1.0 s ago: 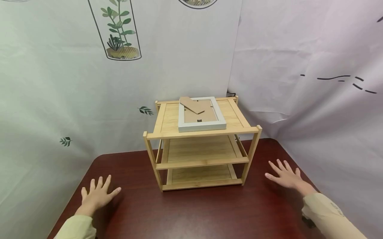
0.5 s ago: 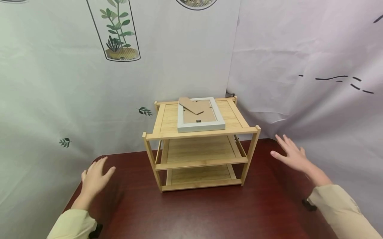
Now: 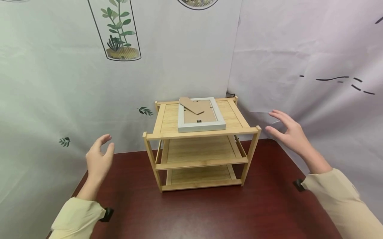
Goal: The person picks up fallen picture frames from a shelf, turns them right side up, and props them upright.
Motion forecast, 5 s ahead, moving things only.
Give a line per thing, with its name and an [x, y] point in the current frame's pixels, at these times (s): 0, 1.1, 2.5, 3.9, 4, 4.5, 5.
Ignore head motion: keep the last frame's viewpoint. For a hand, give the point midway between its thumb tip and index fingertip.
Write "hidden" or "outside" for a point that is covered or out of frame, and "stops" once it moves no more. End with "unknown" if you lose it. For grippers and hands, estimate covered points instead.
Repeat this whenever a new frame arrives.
pale green picture frame: [200, 114] [200, 114] [199, 111] [200, 97] [200, 97] [198, 92] [197, 90]
left hand: [105, 139] [165, 116] [176, 121] [168, 94] [168, 92] [170, 87] [172, 95]
right hand: [268, 121] [223, 116] [216, 119] [223, 96] [223, 94] [221, 87] [218, 90]

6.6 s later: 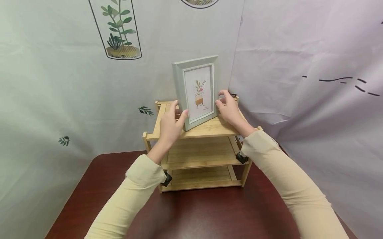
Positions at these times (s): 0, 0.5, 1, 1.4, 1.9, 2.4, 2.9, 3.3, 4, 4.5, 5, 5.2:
pale green picture frame: [198, 92] [201, 92] [202, 91] [200, 92] [201, 92] [201, 91] [201, 92] [198, 92] [191, 93] stops
left hand: [182, 105] [190, 107] [191, 107] [191, 107] [189, 108] [184, 111] [175, 107] [167, 99] [165, 105] [164, 108] [163, 105] [158, 97]
right hand: [215, 96] [212, 96] [216, 78] [193, 62] [184, 69] [185, 69] [184, 69] [180, 69] [167, 70] [162, 71] [173, 65] [189, 63]

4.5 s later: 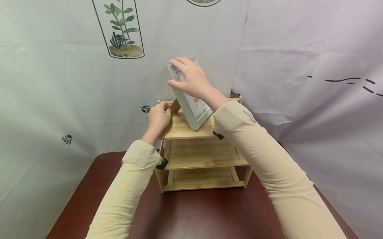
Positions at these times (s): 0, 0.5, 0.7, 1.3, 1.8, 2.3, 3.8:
left hand: [166, 107] [165, 105] [161, 97] [180, 98] [180, 102] [174, 100] [171, 101]
right hand: [165, 70] [176, 64] [192, 62] [204, 81] [200, 88] [210, 94] [220, 106]

